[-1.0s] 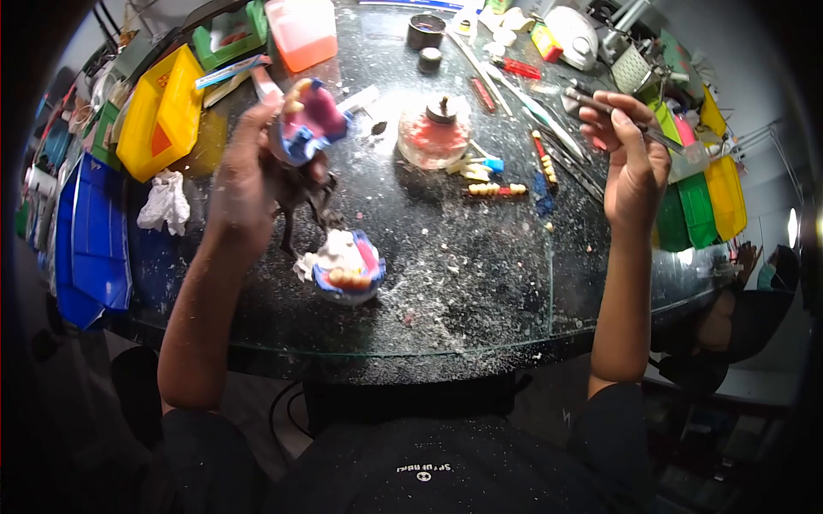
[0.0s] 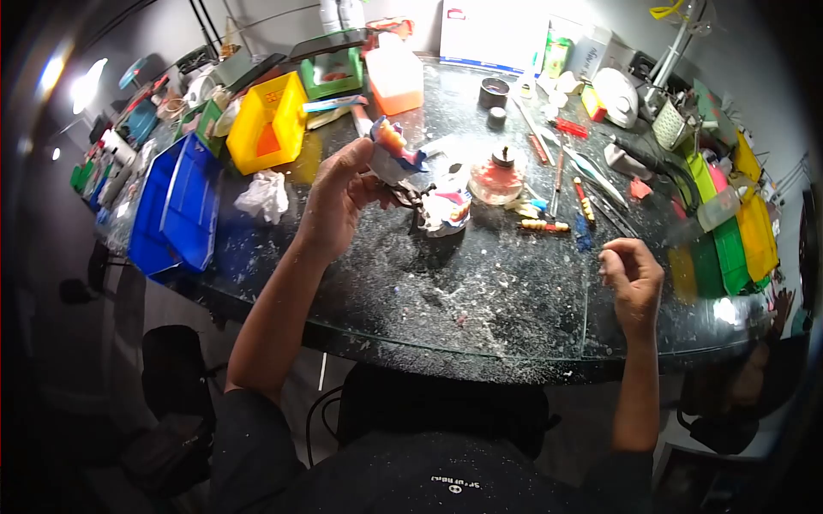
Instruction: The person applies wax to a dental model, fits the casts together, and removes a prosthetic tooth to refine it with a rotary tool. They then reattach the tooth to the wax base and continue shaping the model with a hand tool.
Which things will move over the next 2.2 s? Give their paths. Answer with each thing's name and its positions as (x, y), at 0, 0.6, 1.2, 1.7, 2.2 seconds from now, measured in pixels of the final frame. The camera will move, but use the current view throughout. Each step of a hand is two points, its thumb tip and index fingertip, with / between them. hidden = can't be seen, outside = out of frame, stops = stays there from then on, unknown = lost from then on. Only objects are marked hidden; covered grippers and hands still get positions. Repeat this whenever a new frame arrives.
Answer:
hinged articulator with dental casts: (399, 154) (400, 214) (407, 224) (410, 228) (404, 230)
left hand: (357, 144)/(395, 147) (360, 224)/(391, 166) (379, 248)/(407, 171) (382, 255)/(409, 172) (384, 260)/(404, 170)
right hand: (609, 251)/(605, 249) (468, 259)/(467, 235) (426, 267)/(435, 243) (430, 275)/(436, 252) (427, 275)/(430, 254)

